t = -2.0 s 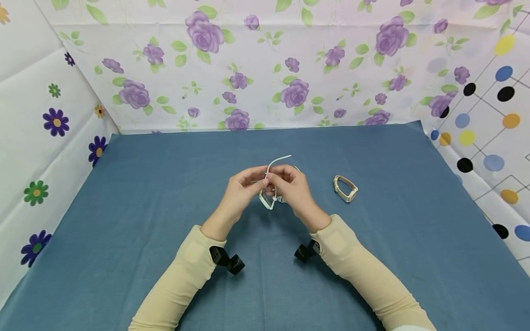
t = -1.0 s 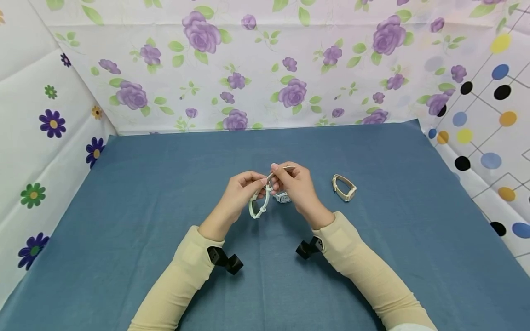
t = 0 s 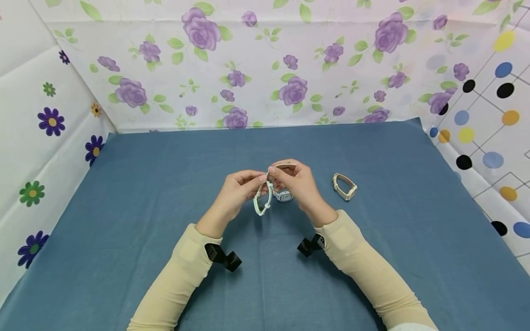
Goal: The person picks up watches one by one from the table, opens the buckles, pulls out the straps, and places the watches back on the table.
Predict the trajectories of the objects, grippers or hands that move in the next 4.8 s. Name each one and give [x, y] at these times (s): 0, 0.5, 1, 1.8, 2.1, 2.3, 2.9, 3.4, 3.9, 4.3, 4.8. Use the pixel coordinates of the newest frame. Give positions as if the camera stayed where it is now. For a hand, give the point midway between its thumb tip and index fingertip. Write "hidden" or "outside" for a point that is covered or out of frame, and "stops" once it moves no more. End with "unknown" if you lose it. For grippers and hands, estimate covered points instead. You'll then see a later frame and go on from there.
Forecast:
mint green wristwatch: [261, 210] [262, 211] [258, 207] [258, 209] [258, 210] [259, 210] [261, 204] [262, 204] [257, 192] [253, 187] [249, 185]
left hand: [264, 177] [266, 179] [262, 176] [264, 182] [265, 182] [266, 182] [261, 179] [258, 175] [243, 167] [237, 165] [231, 165]
right hand: [268, 168] [267, 172] [262, 178] [263, 182] [263, 182] [264, 181] [273, 173] [274, 172] [278, 165] [282, 162] [274, 161]

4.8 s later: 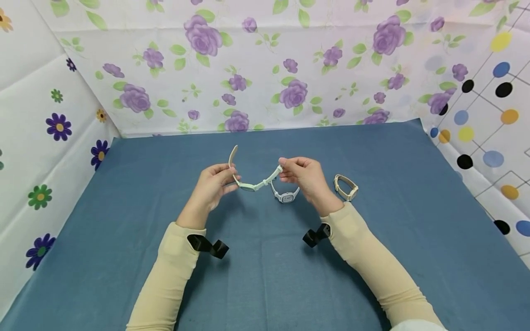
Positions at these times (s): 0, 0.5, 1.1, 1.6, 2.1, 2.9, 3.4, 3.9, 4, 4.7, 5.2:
mint green wristwatch: [250, 186] [233, 191] [236, 203] stops
beige wristwatch: [346, 188] [346, 188] [346, 188] [346, 188] [346, 188] [346, 188] [346, 188] [345, 190] [345, 190] [324, 192] [301, 202]
left hand: [233, 167] [217, 173] [219, 183] [219, 185] [217, 186] [233, 173] [253, 175] [258, 179] [259, 179] [282, 187] [294, 194]
right hand: [275, 163] [255, 164] [245, 174] [244, 176] [245, 184] [292, 157] [330, 161] [339, 175] [339, 176] [320, 176] [299, 186]

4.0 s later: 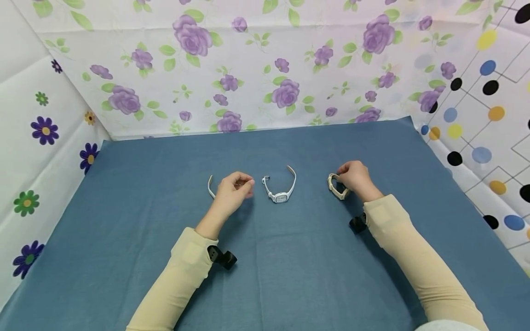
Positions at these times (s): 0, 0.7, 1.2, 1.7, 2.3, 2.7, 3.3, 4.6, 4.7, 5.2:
beige wristwatch: [338, 188] [316, 191] [293, 202] [286, 205] [287, 204] [283, 203] [284, 204] [281, 211] stops
left hand: [252, 180] [275, 187] [286, 194] [284, 194] [280, 194] [277, 189] [278, 190] [285, 194] stops
right hand: [332, 175] [313, 175] [292, 186] [283, 189] stops

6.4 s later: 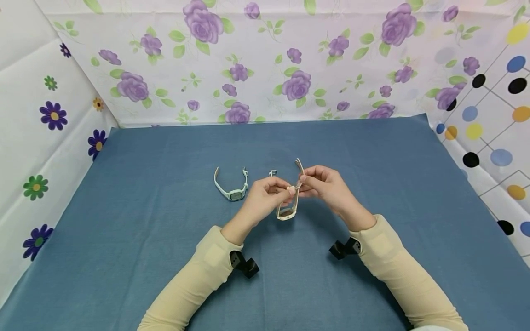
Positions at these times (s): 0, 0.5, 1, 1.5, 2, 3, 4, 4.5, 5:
left hand: [290, 189] [289, 189] [290, 192] [289, 194] [286, 186] [282, 182] [276, 178] [271, 175] [269, 172]
right hand: [296, 177] [294, 179] [293, 180] [290, 182] [288, 185] stops

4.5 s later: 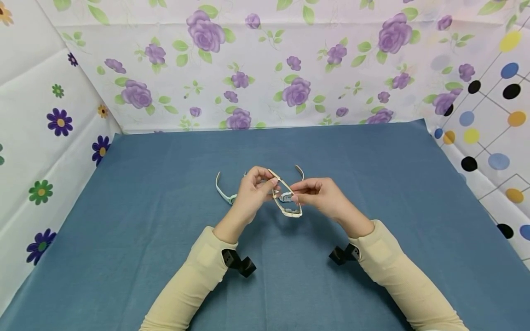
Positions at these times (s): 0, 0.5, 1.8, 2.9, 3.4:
beige wristwatch: [290, 208] [290, 208] [293, 203] [331, 189] [341, 192]
left hand: [272, 179] [269, 176] [270, 171] [310, 160] [323, 166]
right hand: [287, 192] [288, 192] [297, 183] [336, 168] [344, 171]

